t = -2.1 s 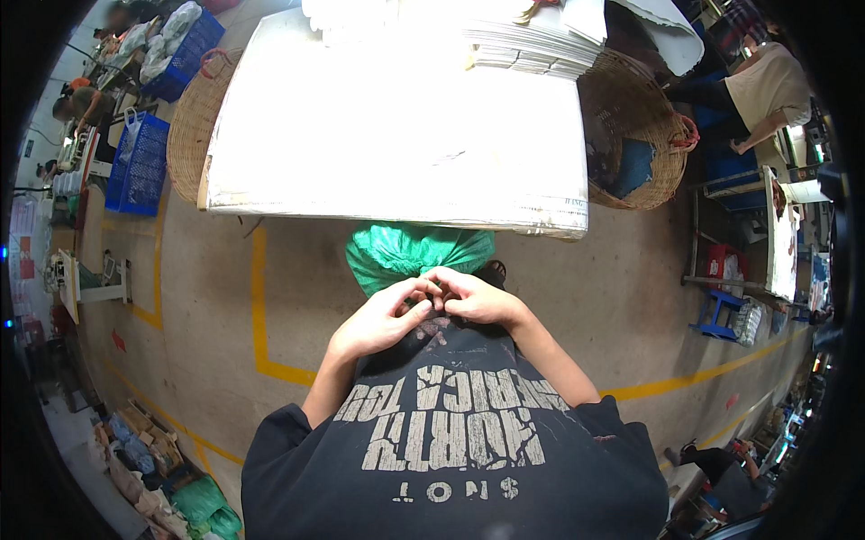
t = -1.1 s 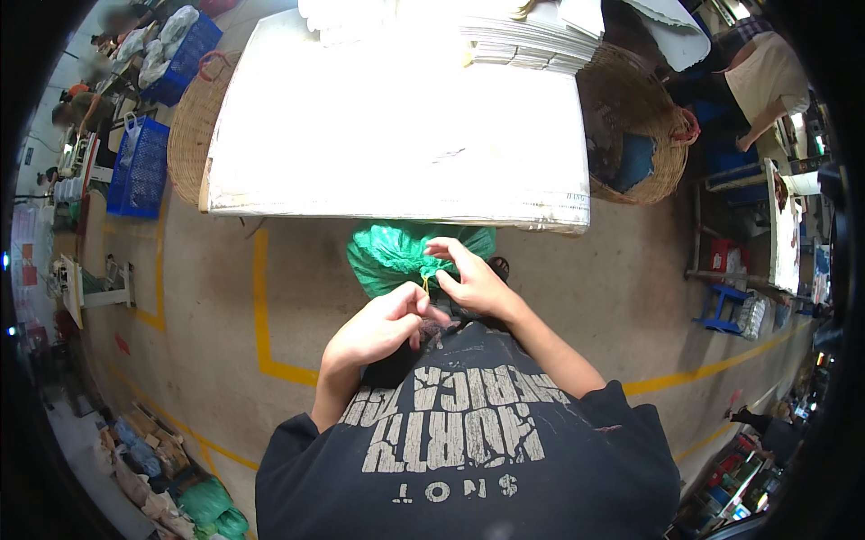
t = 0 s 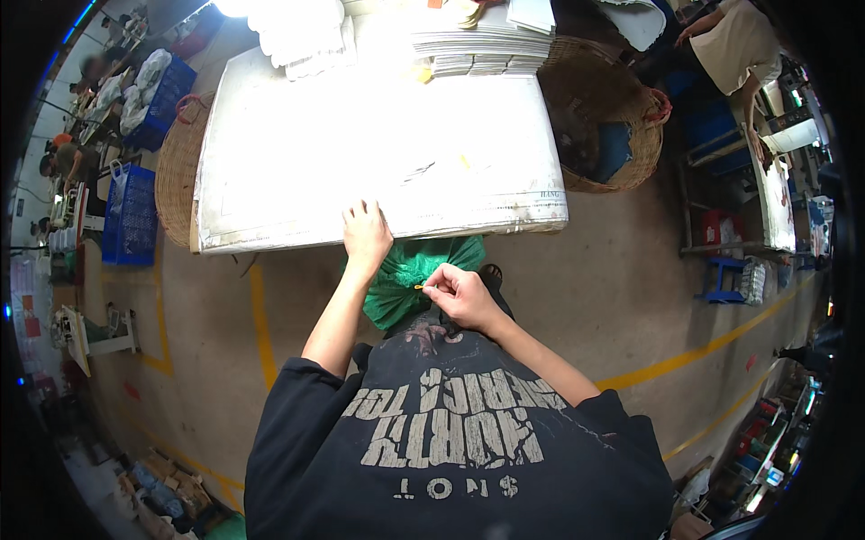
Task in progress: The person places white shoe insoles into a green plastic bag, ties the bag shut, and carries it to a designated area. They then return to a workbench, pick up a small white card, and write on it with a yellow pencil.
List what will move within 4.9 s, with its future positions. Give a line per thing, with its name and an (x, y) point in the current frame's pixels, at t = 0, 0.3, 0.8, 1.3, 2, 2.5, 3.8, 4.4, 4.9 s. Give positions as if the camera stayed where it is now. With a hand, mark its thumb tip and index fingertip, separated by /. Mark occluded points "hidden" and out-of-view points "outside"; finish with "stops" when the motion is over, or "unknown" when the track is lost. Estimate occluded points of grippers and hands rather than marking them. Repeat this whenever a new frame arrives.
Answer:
green plastic bag: (416, 274) (411, 274) (402, 261) stops
small white tag: hidden (366, 221) (404, 292) (414, 295) (416, 297) (424, 296) (411, 293) (410, 265) (399, 261)
yellow rubber band: (419, 286) (420, 284) (417, 273) hidden hidden hidden (409, 265) (406, 251) (410, 268)
left hand: (380, 220)/(373, 199) (357, 230)/(356, 202) (394, 268)/(418, 266) (401, 273)/(416, 273) (415, 272)/(418, 278) (404, 272)/(410, 274) (372, 257)/(376, 259) (369, 264)/(367, 260) (402, 269)/(391, 235)
right hand: (427, 291)/(432, 291) (427, 287)/(433, 287) (421, 278)/(426, 280) (426, 279)/(429, 281) (425, 281)/(427, 280) (422, 272)/(426, 267) (429, 268)/(424, 266) (420, 271)/(426, 272) (414, 267)/(413, 260)

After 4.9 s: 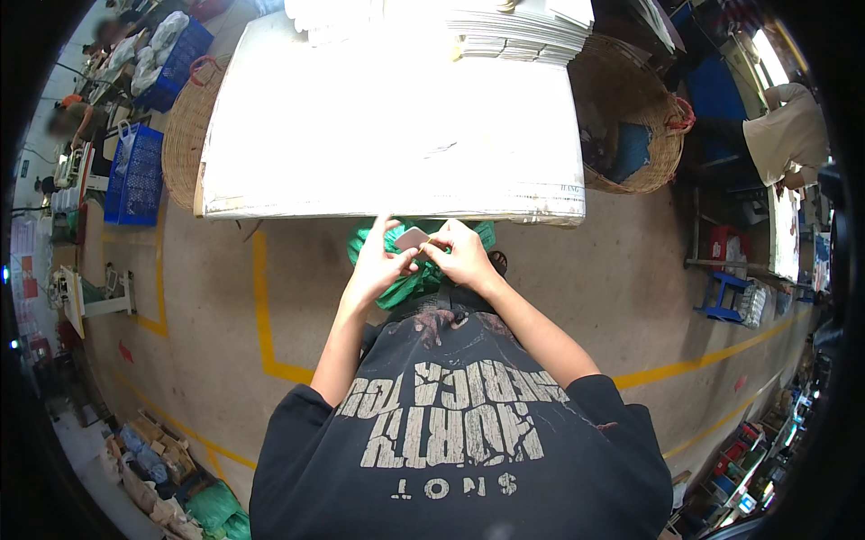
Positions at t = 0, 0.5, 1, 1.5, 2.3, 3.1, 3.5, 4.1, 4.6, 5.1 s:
green plastic bag: (419, 269) (419, 269) (419, 269) (405, 255) (417, 244) (391, 269) (381, 285) (374, 288) (289, 389) (287, 430)
small white tag: (411, 240) (391, 240) (403, 238) (416, 248) (445, 238) (445, 268) (425, 294) (399, 299) (309, 354) hidden
yellow rubber band: (422, 248) (438, 250) (434, 252) (437, 260) hidden hidden hidden hidden hidden hidden
yellow pencil: hidden hidden hidden (489, 143) (470, 116) (430, 159) (387, 214) (403, 227) (367, 247) (240, 260)
small stack of white cards: hidden hidden hidden hidden (487, 159) (462, 200) (415, 253) (429, 268) (380, 273) (259, 253)
left hand: (414, 248)/(406, 213) (387, 238)/(388, 236) (398, 248)/(379, 224) (398, 272)/(381, 245) (415, 268)/(396, 254) (421, 299)/(417, 289) (400, 311)/(397, 304) (397, 317)/(388, 311) (327, 381)/(330, 390) (287, 414)/(306, 414)
right hand: (426, 247)/(425, 240) (473, 238)/(464, 236) (438, 254)/(430, 246) (419, 144)/(439, 118) (481, 128)/(497, 126) (444, 179)/(451, 183) (403, 235)/(415, 235) (414, 253)/(422, 251) (366, 265)/(382, 260) (243, 267)/(260, 263)

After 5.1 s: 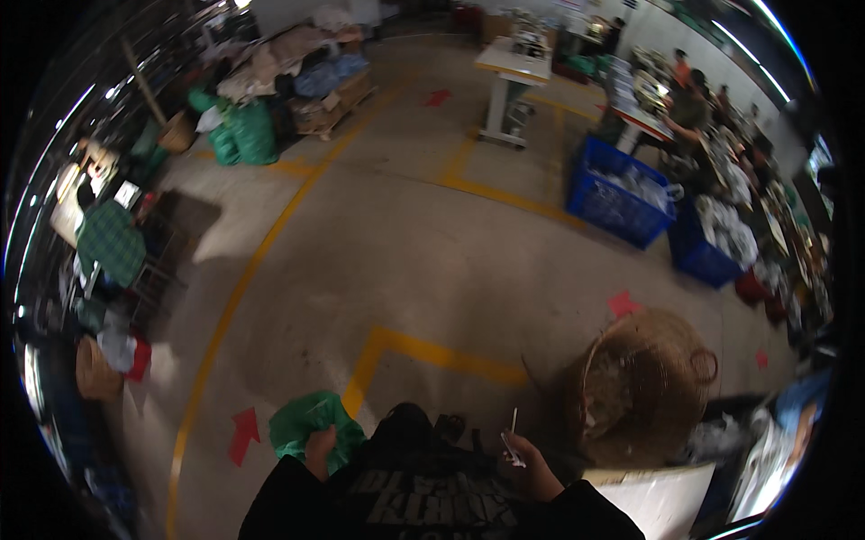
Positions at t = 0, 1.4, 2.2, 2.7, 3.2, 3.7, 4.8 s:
green plastic bag: (314, 424) (381, 167) (377, 98) (392, 70) (414, 53) (456, 42) (546, 46)
yellow pencil: (514, 423) (490, 113) (451, 85) (461, 67) (473, 59) (504, 55) (576, 59)
small stack of white cards: (512, 454) (484, 130) (448, 91) (459, 72) (468, 59) (497, 55) (572, 59)
left hand: (332, 425)/(327, 432) (383, 169)/(382, 185) (384, 94)/(381, 104) (397, 68)/(393, 76) (416, 49)/(411, 55) (447, 39)/(442, 43) (540, 41)/(535, 43)
right hand: (506, 429)/(502, 443) (476, 120)/(484, 127) (444, 89)/(446, 94) (453, 69)/(455, 74) (467, 56)/(467, 62) (497, 54)/(498, 57) (569, 56)/(574, 61)

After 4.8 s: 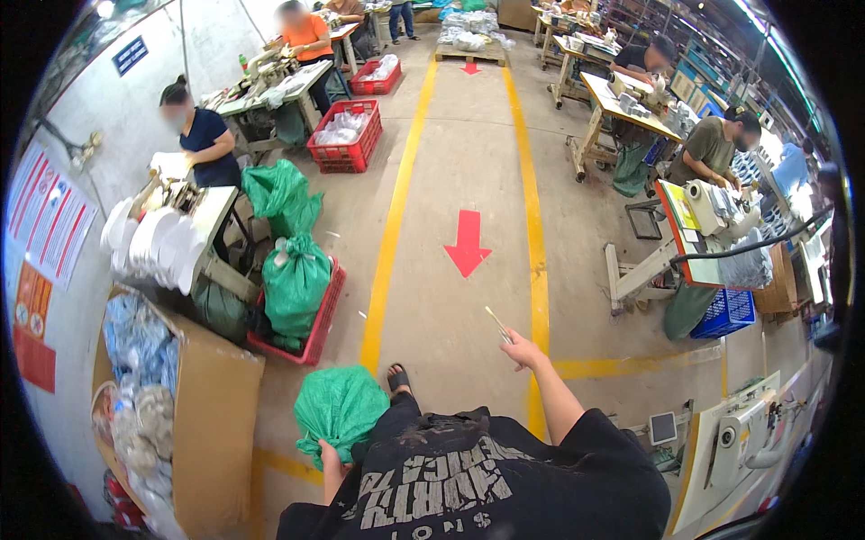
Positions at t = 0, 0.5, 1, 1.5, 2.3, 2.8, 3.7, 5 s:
green plastic bag: (341, 408) (336, 265) (387, 142) (390, 88) (410, 37) (412, 16) outside outside
small white tag: hidden hidden hidden (350, 130) hidden hidden hidden outside
yellow pencil: (497, 321) (510, 346) (483, 128) (498, 142) (466, 51) hidden hidden hidden
small stack of white cards: (507, 337) (498, 215) (488, 137) hidden hidden hidden hidden hidden
left hand: (336, 435)/(335, 446) (329, 313)/(324, 331) (363, 200)/(358, 218) (380, 131)/(374, 144) (400, 67)/(396, 75) (397, 39)/(390, 45) outside outside
right hand: (504, 347)/(508, 333) (495, 356)/(498, 362) (486, 140)/(488, 137) (493, 145)/(496, 151) (467, 53)/(469, 57) (469, 48)/(471, 52) (453, 35)/(454, 39) (450, 17)/(451, 20)

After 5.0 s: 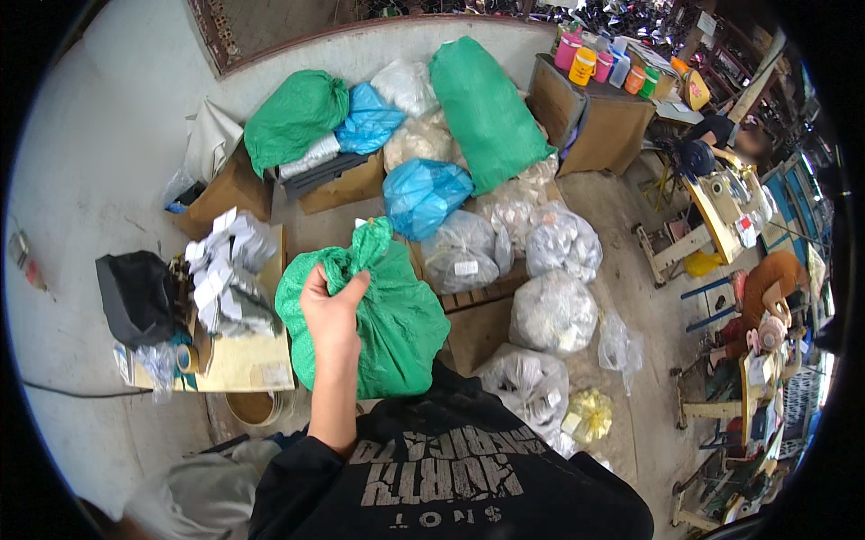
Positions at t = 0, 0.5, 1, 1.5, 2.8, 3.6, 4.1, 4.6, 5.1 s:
green plastic bag: (370, 319) (414, 97) (436, 111) (437, 117) (532, 159) hidden hidden hidden hidden
small white tag: (361, 224) (411, 73) hidden hidden hidden hidden hidden hidden hidden
yellow pencil: hidden (509, 228) (473, 272) (441, 273) (475, 402) outside outside outside outside
small stack of white cards: hidden (502, 259) (446, 292) (416, 283) (451, 371) outside outside outside outside
left hand: (364, 272)/(352, 267) (408, 102)/(402, 93) (420, 113)/(426, 100) (419, 131)/(433, 126) (429, 361)/(465, 387) outside outside outside outside
right hand: (514, 425)/(514, 427) (501, 245)/(497, 245) (455, 271)/(460, 280) (418, 271)/(423, 280) (461, 387)/(469, 379) outside outside outside outside

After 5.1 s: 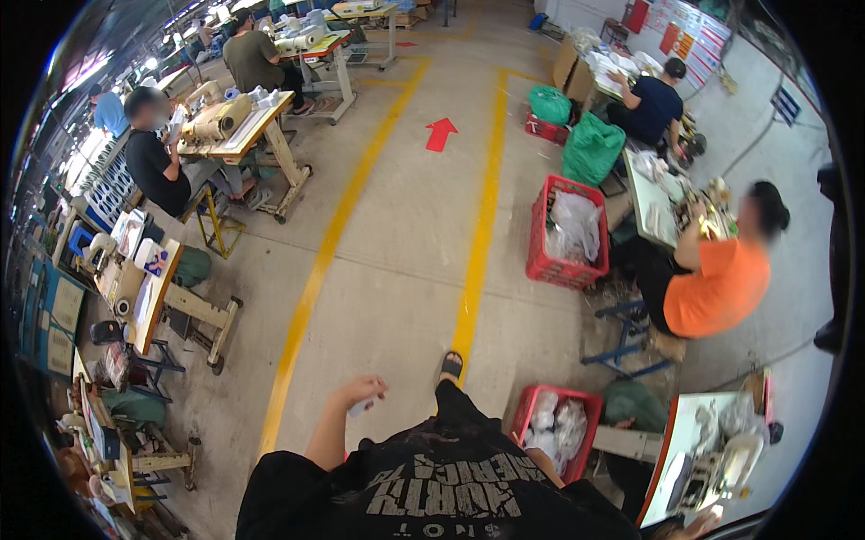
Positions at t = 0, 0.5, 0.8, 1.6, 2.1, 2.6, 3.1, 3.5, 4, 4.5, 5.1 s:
yellow pencil: (511, 359) (497, 214) (497, 224) (485, 78) (481, 54) (479, 39) (472, 46) (446, 31) (420, 18) (392, 11) (360, 13)
small stack of white cards: (362, 404) (371, 266) (376, 193) hidden hidden hidden (415, 28) hidden hidden hidden hidden
left hand: (388, 385)/(385, 391) (392, 259)/(393, 265) (391, 192)/(392, 203) (409, 100)/(408, 104) (415, 65)/(414, 69) (421, 56)/(421, 60) (417, 26)/(417, 28) (415, 27)/(415, 29) (395, 21)/(396, 24) (373, 17)/(372, 19) (348, 19)/(350, 21)
right hand: (517, 451)/(516, 457) (503, 225)/(499, 230) (500, 230)/(496, 236) (488, 81)/(487, 85) (491, 86)/(490, 87) (481, 40)/(480, 42) (471, 45)/(471, 48) (454, 24)/(456, 26) (422, 18)/(423, 20) (396, 10)/(396, 11) (363, 12)/(364, 13)

